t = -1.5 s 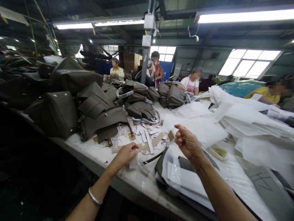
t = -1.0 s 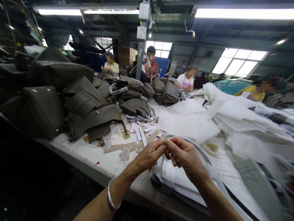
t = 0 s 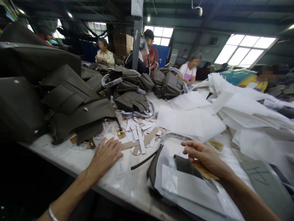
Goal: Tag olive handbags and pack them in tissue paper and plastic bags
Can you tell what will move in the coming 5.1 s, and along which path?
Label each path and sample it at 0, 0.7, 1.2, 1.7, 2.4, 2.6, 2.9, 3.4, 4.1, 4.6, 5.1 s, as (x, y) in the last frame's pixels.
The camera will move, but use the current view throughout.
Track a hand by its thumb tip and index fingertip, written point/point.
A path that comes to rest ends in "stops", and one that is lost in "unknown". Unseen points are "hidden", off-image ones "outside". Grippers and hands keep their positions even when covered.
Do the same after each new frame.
brown hang tag: (204, 171) (174, 150) (172, 150) hidden hidden hidden hidden hidden (167, 144) (163, 137) (159, 143)
olive handbag with tissue wrapping: (184, 183) (178, 171) (178, 171) (177, 171) (179, 176) (178, 174) (178, 176) (179, 178) (178, 176) stops
left hand: (122, 153)/(124, 147) (159, 141)/(164, 140) (157, 140)/(158, 142) (161, 136)/(159, 139) (162, 136)/(160, 137) (161, 136)/(159, 137) (160, 139)/(159, 139) (157, 141)/(157, 137) (159, 139)/(159, 137) (161, 137)/(160, 134) (158, 134)/(158, 131)
right hand: (185, 148)/(183, 146) (165, 146)/(163, 145) (165, 147)/(160, 145) (170, 146)/(168, 141) (168, 154)/(167, 151) (172, 148)/(172, 148) (167, 154)/(167, 147) (163, 150)/(163, 147) (168, 147)/(169, 150) (162, 135)/(161, 137) (156, 137)/(160, 141)

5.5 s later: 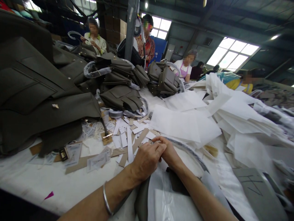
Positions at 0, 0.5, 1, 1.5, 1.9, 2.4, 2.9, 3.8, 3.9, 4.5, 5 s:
brown hang tag: (153, 150) (152, 149) (150, 151) (150, 148) (149, 148) (147, 148) (144, 149) (143, 147) (142, 147) (142, 146) (144, 149)
coiled strap in plastic wrap: hidden hidden hidden hidden hidden hidden hidden (135, 114) (135, 114) (149, 116) (161, 118)
left hand: (158, 154)/(166, 148) (146, 142)/(151, 135) (149, 149)/(152, 139) (149, 147)/(144, 148) (147, 147)/(142, 146) (145, 148)/(145, 144) (140, 151)/(147, 146) (142, 133)/(143, 132) (143, 132)/(145, 131) (156, 121)/(154, 117) (153, 124)/(157, 121)
right hand: (153, 146)/(153, 143) (152, 143)/(154, 143) (151, 145)/(154, 144) (151, 143)/(151, 140) (151, 148)/(149, 146) (157, 150)/(150, 144) (154, 151)/(146, 147) (148, 151)/(146, 151) (147, 151)/(146, 149) (146, 152)/(147, 148) (172, 130)/(166, 134)

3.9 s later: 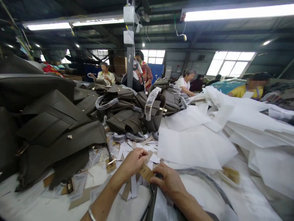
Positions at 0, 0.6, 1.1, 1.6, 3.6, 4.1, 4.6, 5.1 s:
brown hang tag: (147, 173) (148, 172) (147, 180) stops
coiled strap in plastic wrap: (136, 138) (150, 138) (162, 138) (186, 188) hidden hidden (181, 200) (177, 196)
small cardboard strip: hidden hidden hidden hidden hidden hidden (136, 139) (190, 192)
left hand: (146, 155)/(149, 154) (160, 141)/(158, 137) (154, 146)/(159, 142) (190, 205)/(187, 190) unknown
right hand: (153, 179)/(151, 176) (151, 179)/(152, 174) (175, 152)/(170, 156) (183, 180)/(184, 172) (143, 155)/(139, 154) (131, 158)/(131, 158) (137, 137)/(136, 139) (200, 194)/(200, 189)

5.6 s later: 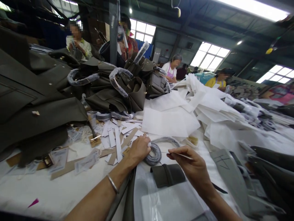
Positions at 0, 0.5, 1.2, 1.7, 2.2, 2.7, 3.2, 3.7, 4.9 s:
olive handbag with tissue wrapping: (165, 193) (165, 193) (165, 193) (165, 193) (165, 193) (165, 193) (165, 187) (165, 191) (165, 194)
coiled strap in plastic wrap: (153, 154) (152, 156) (152, 156) (152, 156) (152, 152) (156, 153) (152, 151) (150, 154) (153, 163)
small cardboard strip: (177, 154) (160, 152) (168, 137) (171, 140) (164, 161) (157, 152) (158, 149) (147, 133) (154, 138)
left hand: (148, 147)/(151, 143) (161, 143)/(164, 149) (164, 144)/(163, 147) (150, 142)/(152, 136) (147, 144)/(149, 141) (152, 143)/(155, 140) (146, 131)/(148, 146) (152, 139)/(150, 144) (157, 148)/(156, 149)
right hand: (173, 155)/(173, 153) (165, 147)/(165, 148) (161, 142)/(161, 137) (171, 142)/(172, 141) (166, 159)/(167, 160) (162, 148)/(156, 148) (157, 145)/(152, 141) (155, 149)/(148, 145) (157, 149)/(154, 150)

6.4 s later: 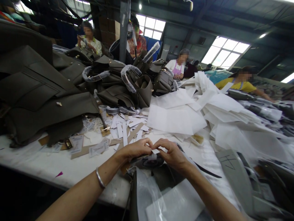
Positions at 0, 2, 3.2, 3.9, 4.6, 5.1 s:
olive handbag with tissue wrapping: (165, 190) hidden (175, 202) (166, 198) (148, 174) (148, 183)
coiled strap in plastic wrap: (153, 160) hidden (151, 153) (156, 149) stops
right hand: (157, 150)/(152, 151) outside outside (149, 149)/(152, 158) unknown

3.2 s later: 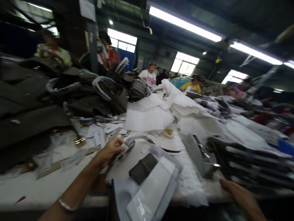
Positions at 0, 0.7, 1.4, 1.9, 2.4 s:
olive handbag with tissue wrapping: (145, 179) (140, 180) (127, 168) (128, 173) (140, 182)
right hand: (220, 176)/(220, 180) (123, 146)/(128, 154) unknown

